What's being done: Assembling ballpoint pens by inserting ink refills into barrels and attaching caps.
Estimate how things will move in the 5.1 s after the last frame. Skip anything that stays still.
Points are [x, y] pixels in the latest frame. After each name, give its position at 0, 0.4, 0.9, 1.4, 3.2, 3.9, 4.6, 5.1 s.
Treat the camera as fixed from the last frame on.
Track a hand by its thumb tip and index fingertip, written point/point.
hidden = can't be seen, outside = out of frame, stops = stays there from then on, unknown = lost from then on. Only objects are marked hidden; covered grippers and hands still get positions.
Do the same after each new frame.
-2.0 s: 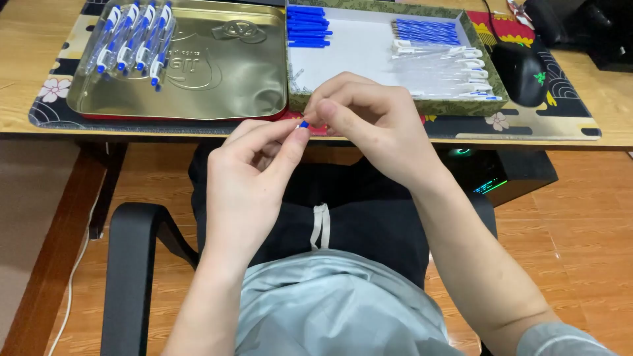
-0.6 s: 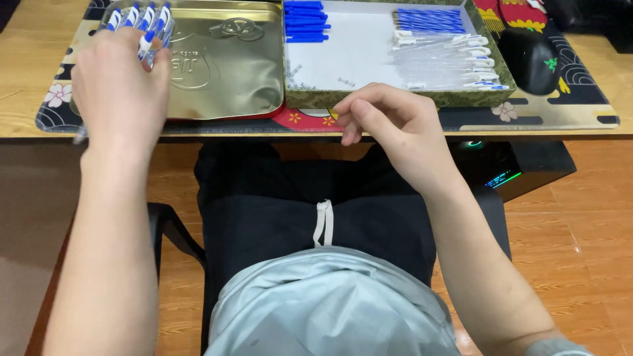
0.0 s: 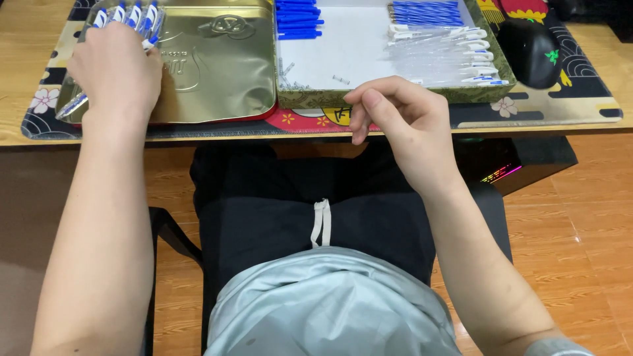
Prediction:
assembled blue and white pen: [104, 81] [130, 64] [167, 42] hidden [147, 43] stops
clear pen barrel with white clip: hidden hidden hidden hidden outside [242, 92] [293, 123] [281, 189]
left hand: [149, 53]/[135, 70] [131, 25]/outside [168, 30]/[178, 1] [173, 42]/[181, 33] outside [227, 116]/[235, 91] [274, 134]/[273, 132] [241, 118]/[278, 171]
right hand: [365, 94]/[347, 105] [367, 93]/[350, 102] [360, 96]/[342, 104] [391, 40]/[379, 55] outside [293, 85]/[288, 88] [336, 82]/[333, 82] [350, 25]/[334, 36]

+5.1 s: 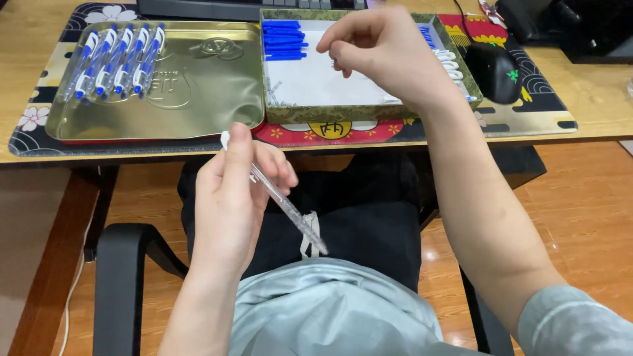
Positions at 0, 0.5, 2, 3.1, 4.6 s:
clear pen barrel with white clip: [276, 194] [280, 170] [265, 174] [252, 174] [258, 174]
thin blue ink refill: hidden hidden [402, 45] [325, 115] hidden
small metal spring: [333, 63] [294, 144] hidden hidden hidden
left hand: [239, 129]/[273, 177] [302, 150]/[315, 152] [290, 151]/[306, 157] [280, 149]/[282, 156] [287, 154]/[289, 166]
right hand: [336, 48]/[321, 58] [301, 134]/[292, 135] [396, 45]/[397, 43] [322, 119]/[321, 117] [285, 59]/[273, 44]

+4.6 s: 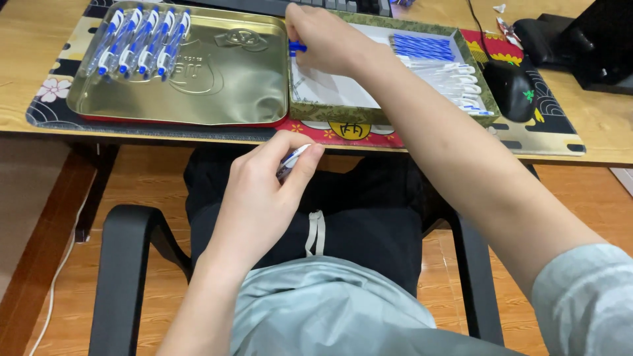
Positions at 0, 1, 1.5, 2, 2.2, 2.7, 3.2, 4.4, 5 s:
clear pen barrel with white clip: [286, 166] [288, 166] [261, 157] [262, 158] hidden hidden hidden [215, 29] [228, 81]
blue pen plunger cap: [300, 47] [314, 57] [341, 50] [318, 103] [318, 106] [308, 111] hidden hidden hidden
left hand: [317, 148]/[316, 160] [318, 150]/[316, 162] [290, 132]/[291, 140] [295, 133]/[299, 130] [297, 133]/[303, 130] [296, 133]/[297, 128] [294, 130]/[299, 128] [214, 19]/[218, 12] [184, 103]/[197, 115]
right hand: [308, 54]/[299, 38] [304, 60]/[301, 64] [304, 56]/[293, 60] [304, 113]/[303, 117] [303, 123]/[296, 119] [308, 110]/[300, 103] [306, 119]/[292, 132] [396, 97]/[376, 95] [450, 90]/[446, 95]

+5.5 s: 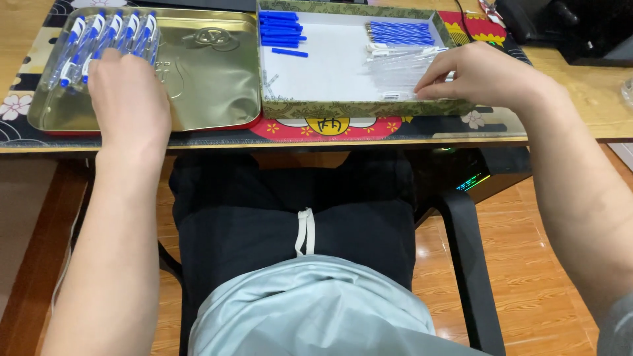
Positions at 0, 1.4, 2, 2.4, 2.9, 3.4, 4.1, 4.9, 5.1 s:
clear pen barrel with white clip: [435, 91] [407, 30] [225, 109] [251, 132] [257, 145] [256, 149] [243, 178] hidden hidden
small metal spring: hidden hidden hidden hidden hidden [289, 94] [292, 68] [252, 134] hidden
left hand: [137, 93]/[146, 92] [158, 47]/[135, 61] [140, 96]/[174, 112] [197, 121]/[217, 124] [203, 120]/[235, 113] [199, 117]/[235, 116] [217, 124]/[238, 105] [256, 140]/[264, 137] [261, 140]/[271, 138]
right hand: [420, 97]/[421, 97] [419, 25]/[415, 28] [300, 88]/[289, 89] [288, 96]/[283, 100] [280, 97]/[284, 101] [293, 91]/[292, 100] [302, 69]/[295, 71] [258, 130]/[245, 138] [264, 128]/[248, 114]

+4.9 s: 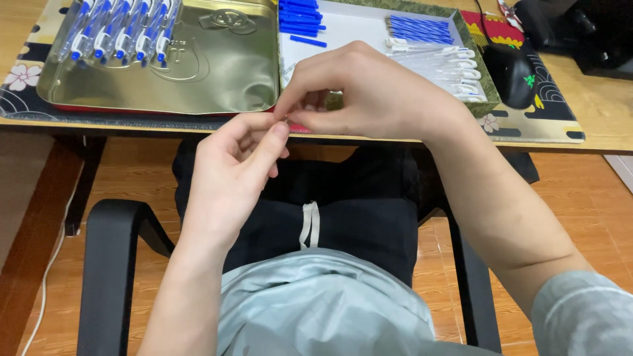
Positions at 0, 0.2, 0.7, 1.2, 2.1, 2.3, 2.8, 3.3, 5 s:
clear pen barrel with white clip: hidden hidden hidden hidden [284, 146] [283, 137] [289, 105] [291, 97] hidden
thin blue ink refill: hidden hidden hidden [421, 39] [360, 78] [360, 69] [347, 69] hidden hidden
blue pen plunger cap: [309, 42] [309, 42] [309, 42] [309, 42] [309, 42] [309, 42] [309, 42] [305, 35] [307, 7]
left hand: [285, 127]/[291, 125] [290, 127]/[298, 126] [296, 133]/[303, 133] [294, 134]/[302, 133] [317, 132]/[324, 134] [318, 121]/[322, 130] [328, 87]/[334, 93] [329, 78]/[335, 88] unknown
right hand: [292, 117]/[277, 123] [297, 115]/[280, 99] [412, 32]/[413, 45] [416, 33]/[416, 38] [345, 104]/[328, 110] [345, 89]/[338, 85] [350, 68]/[335, 76] [316, 22]/[310, 19] [338, 16]/[322, 8]

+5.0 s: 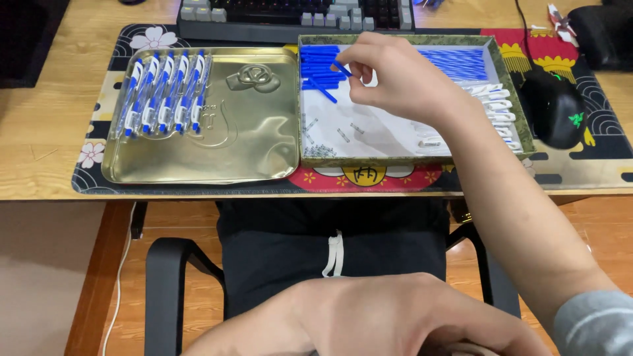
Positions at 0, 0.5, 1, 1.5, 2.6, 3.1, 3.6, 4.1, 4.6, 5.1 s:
clear pen barrel with white clip: hidden hidden [430, 326] [401, 302] [341, 169] [325, 170] [343, 151] [228, 93] [223, 86] [211, 82]
blue pen plunger cap: [343, 69] [350, 65] [369, 70] [402, 97] [404, 136] [373, 141] [363, 127] [250, 65] [232, 61] [215, 50]
right hand: [359, 82]/[343, 73] [363, 78]/[350, 67] [368, 72]/[362, 73] [394, 91]/[391, 68] [389, 138]/[383, 142] [378, 142]/[378, 135] [380, 158]/[362, 103] [412, 132]/[401, 91] [457, 144]/[453, 139] [459, 128]/[459, 124]

